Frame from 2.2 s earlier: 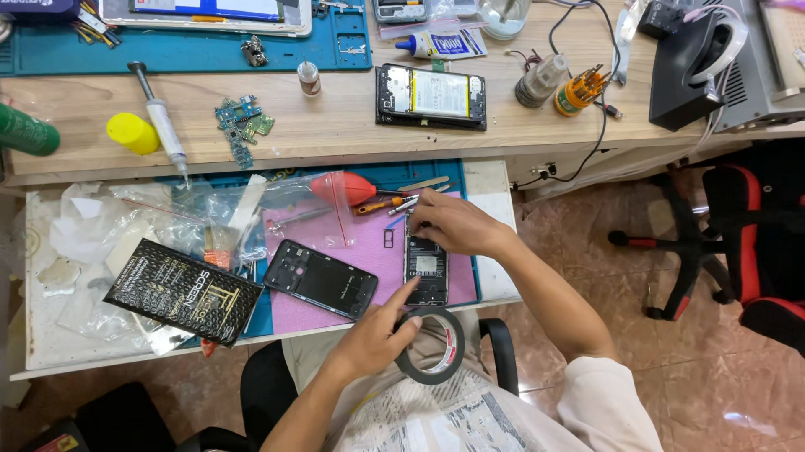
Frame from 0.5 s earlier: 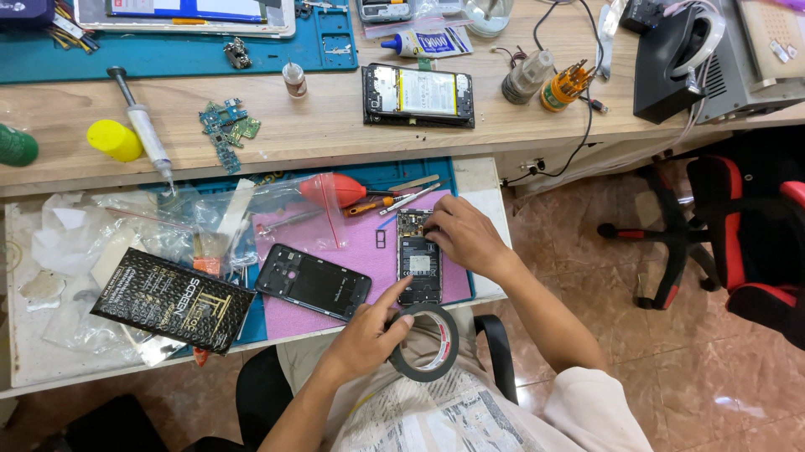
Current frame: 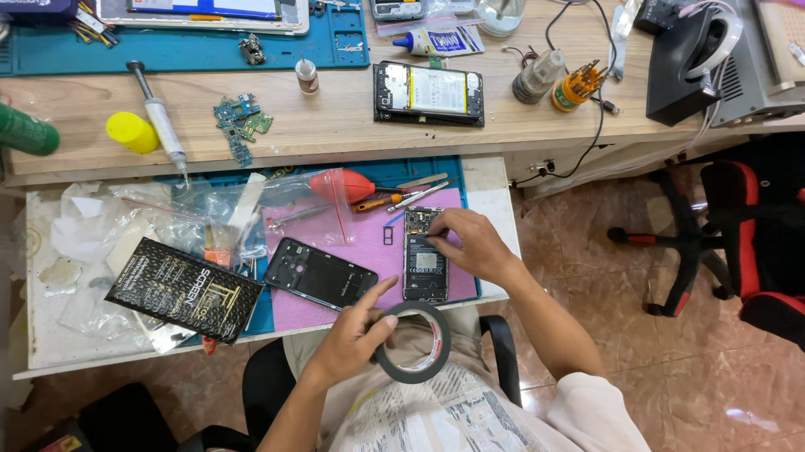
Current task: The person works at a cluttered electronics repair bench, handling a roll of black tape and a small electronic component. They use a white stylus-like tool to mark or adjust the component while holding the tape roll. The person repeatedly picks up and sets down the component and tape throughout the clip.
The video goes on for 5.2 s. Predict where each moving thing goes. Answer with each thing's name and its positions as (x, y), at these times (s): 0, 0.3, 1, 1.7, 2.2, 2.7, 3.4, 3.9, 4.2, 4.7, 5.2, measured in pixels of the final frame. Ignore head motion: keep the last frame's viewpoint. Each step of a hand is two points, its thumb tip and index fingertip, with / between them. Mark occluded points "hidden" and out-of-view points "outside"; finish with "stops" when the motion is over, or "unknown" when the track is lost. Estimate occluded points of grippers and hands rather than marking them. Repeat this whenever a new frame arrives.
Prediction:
roll of black tape: (413, 342) (377, 339) (385, 207) (380, 207) (375, 214) (382, 216) (393, 231) (367, 225) (344, 214) (333, 208) (334, 208)
small electronic component: (429, 235) (409, 239) (363, 249) stops
left hand: (394, 319)/(398, 276) (349, 318)/(351, 275) (354, 216)/(353, 174) (361, 186)/(370, 159) (360, 185)/(375, 161) (362, 186)/(375, 164) (410, 255)/(397, 193) (370, 240)/(364, 185) (344, 233)/(334, 178) (334, 224)/(320, 168) (335, 220)/(321, 165)
right hand: (429, 239)/(432, 235) (380, 240)/(376, 245) (401, 207)/(395, 165) (406, 212)/(392, 184) (399, 207)/(394, 206) (403, 203)/(410, 188) (407, 196)/(415, 180) (415, 186)/(410, 171) (393, 234)/(395, 223) (372, 239)/(377, 230) (369, 251)/(372, 242)

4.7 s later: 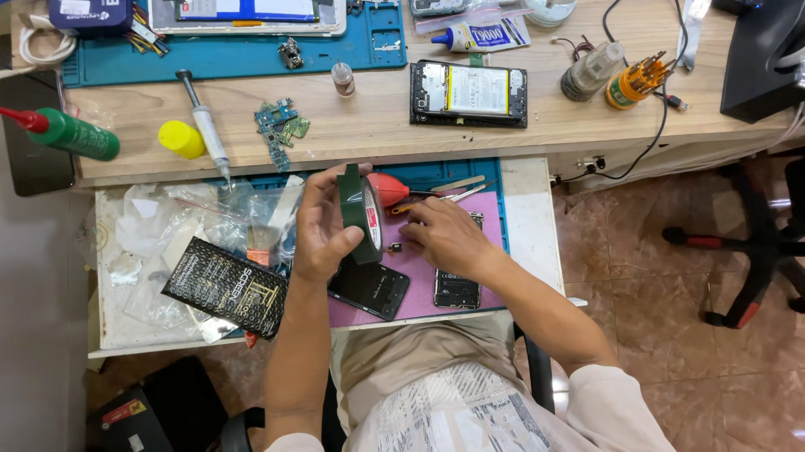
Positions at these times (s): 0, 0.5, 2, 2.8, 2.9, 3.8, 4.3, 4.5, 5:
roll of black tape: (361, 217) (363, 217) (405, 232) (408, 232) (409, 232) (413, 233) (413, 226) (410, 224) (401, 232)
small electronic component: (395, 247) (397, 250) (423, 196) (413, 195) (414, 196) (415, 195) (424, 192) (421, 192) (411, 206)
left hand: (361, 234)/(350, 175) (362, 230)/(351, 173) (413, 258)/(411, 207) (407, 207)/(407, 202) (408, 205)/(407, 200) (414, 203)/(414, 195) (432, 226)/(415, 193) (410, 214)/(403, 180) (370, 197)/(376, 191)
right hand: (402, 242)/(408, 233) (400, 253)/(402, 245) (440, 200)/(436, 171) (428, 201)/(423, 188) (429, 200)/(423, 183) (427, 202)/(425, 185) (440, 191)/(436, 172) (439, 191)/(434, 175) (431, 201)/(424, 191)

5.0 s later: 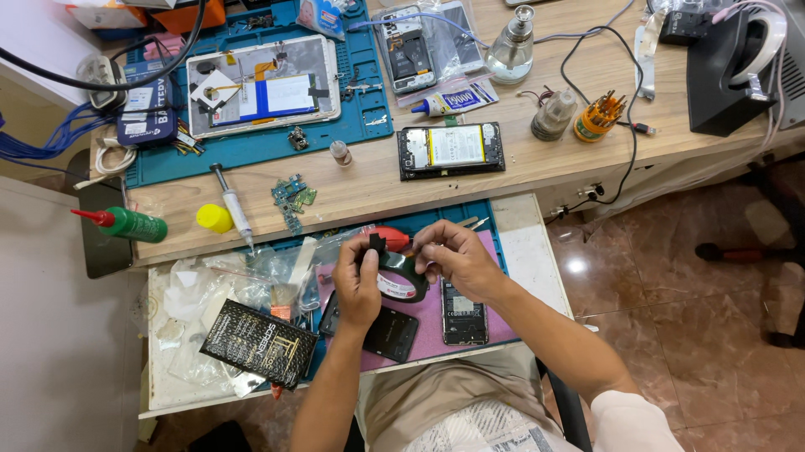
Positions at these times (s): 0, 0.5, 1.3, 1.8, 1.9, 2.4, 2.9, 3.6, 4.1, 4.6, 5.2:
roll of black tape: (400, 277) (412, 292) (422, 285) (428, 285) (428, 285) (428, 285) (429, 287) (430, 287) (430, 286) (429, 286) (422, 289)
left hand: (369, 250)/(375, 243) (384, 251)/(394, 250) (387, 252)/(400, 248) (394, 254)/(409, 249) (393, 254)/(408, 249) (395, 255)/(409, 250) (397, 255)/(411, 248) (398, 256)/(413, 248) (399, 256)/(413, 249) (398, 255)/(413, 250) (385, 249)/(398, 242)
right hand: (423, 247)/(416, 239) (421, 254)/(414, 252) (413, 256)/(412, 248) (415, 255)/(422, 225) (415, 254)/(423, 224) (413, 255)/(422, 224) (414, 255)/(423, 222) (414, 255)/(423, 223) (414, 253)/(422, 224) (414, 250)/(415, 228) (433, 229)/(418, 226)

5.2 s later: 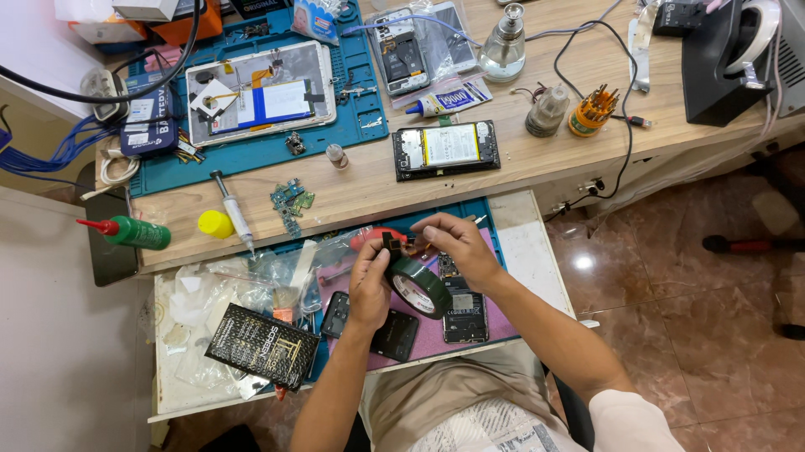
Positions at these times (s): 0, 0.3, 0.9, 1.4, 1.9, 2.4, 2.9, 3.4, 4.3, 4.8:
roll of black tape: (420, 288) (423, 292) (424, 295) (425, 292) (426, 294) (412, 272) (416, 275) (379, 268) (342, 283) (299, 220)
small electronic component: (395, 246) (403, 249) (404, 249) (404, 250) (407, 250) (380, 243) hidden hidden (384, 304) (363, 228)
white stylus-like craft knife: (468, 227) (468, 227) (468, 227) (468, 227) (468, 227) (468, 227) (468, 227) (468, 227) (452, 243) (455, 250)
left hand: (382, 250)/(395, 242) (389, 254)/(398, 251) (392, 252)/(405, 252) (395, 252)/(407, 257) (398, 256)/(408, 258) (371, 248)/(384, 239) (391, 275)/(396, 253) (359, 270)/(354, 250) (370, 302)/(376, 300) (349, 229)/(352, 227)
right hand: (428, 228)/(414, 226) (414, 242)/(407, 241) (411, 244)/(410, 247) (412, 245)/(412, 250) (414, 250)/(413, 251) (410, 271)/(404, 243) (420, 262)/(409, 247) (462, 224)/(453, 220) (494, 230)/(474, 226) (494, 233)/(482, 234)

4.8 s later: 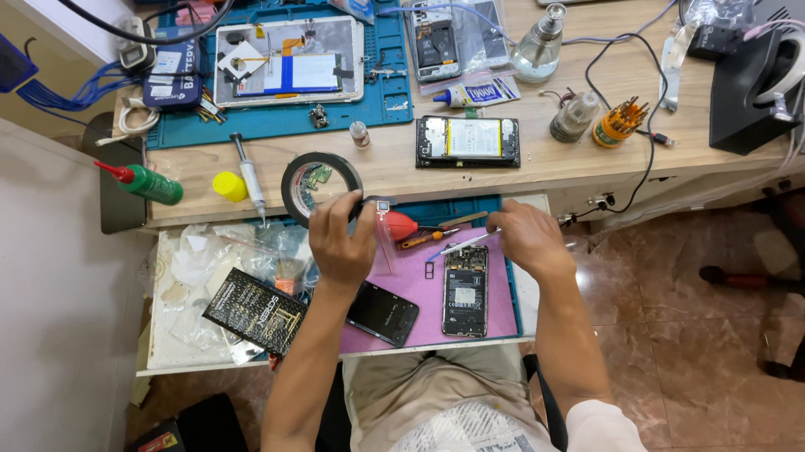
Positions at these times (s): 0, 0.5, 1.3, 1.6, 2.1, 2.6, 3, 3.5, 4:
roll of black tape: (321, 190) (341, 172) (344, 172) (343, 170) (343, 166) (338, 169) (338, 178) (300, 182) (142, 313)
small electronic component: (382, 206) (395, 185) (396, 178) (396, 175) (397, 168) (390, 166) (385, 165) (350, 168) hidden
white stylus-like craft knife: (465, 244) (505, 208) (441, 165) (432, 161) (434, 158) (437, 155) (475, 170) (430, 226) hidden
left hand: (369, 205)/(372, 203) (384, 182)/(388, 185) (384, 186)/(390, 183) (387, 181)/(392, 182) (390, 178)/(400, 175) (382, 182)/(395, 176) (370, 190)/(378, 175) (338, 192)/(342, 179) (194, 327)/(156, 336)
right hand: (506, 231)/(494, 231) (492, 205)/(486, 199) (417, 179)/(417, 171) (412, 174)/(412, 168) (413, 175)/(413, 169) (423, 171)/(422, 165) (449, 187)/(452, 179) (441, 225)/(437, 221) (436, 252)/(436, 248)

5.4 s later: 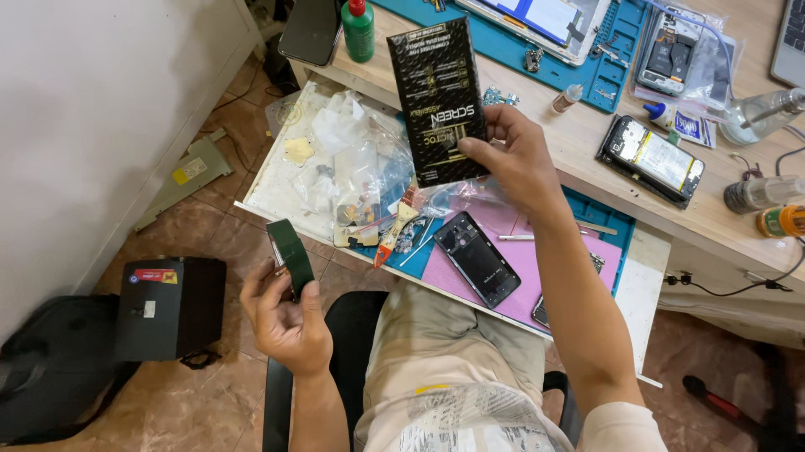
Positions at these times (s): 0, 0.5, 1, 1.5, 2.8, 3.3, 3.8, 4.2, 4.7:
roll of black tape: (289, 259) (281, 261) (288, 258) (300, 255) (610, 125) (578, 134) (569, 132) (572, 137) (600, 140)
small electronic component: hidden hidden hidden hidden (622, 195) (594, 189) (587, 189) (580, 193) (606, 204)
white stylus-like craft knife: (522, 237) (522, 237) (522, 237) (522, 237) (522, 237) (522, 237) (523, 242) (535, 243) (647, 250)
black and gold screen box: (439, 103) (370, 149) (363, 146) stops
clear zip bag with red seal: (459, 195) (459, 195) (488, 190) (486, 192) (552, 207) (552, 207) (552, 207) (552, 207) hidden
left hand: (310, 284)/(292, 277) (302, 288)/(282, 280) (309, 284)/(290, 277) (319, 280)/(298, 272) (606, 167)/(615, 178) (580, 167)/(589, 175) (571, 167)/(580, 175) (567, 169)/(576, 177) (594, 178)/(599, 189)
right hand: (460, 142)/(466, 120) (393, 170)/(414, 125) (413, 221)/(404, 214) (421, 223)/(403, 213) (592, 233)/(594, 228) (594, 227)/(597, 226) (554, 241)/(551, 241) (575, 240)/(575, 238) (654, 225)/(661, 224)

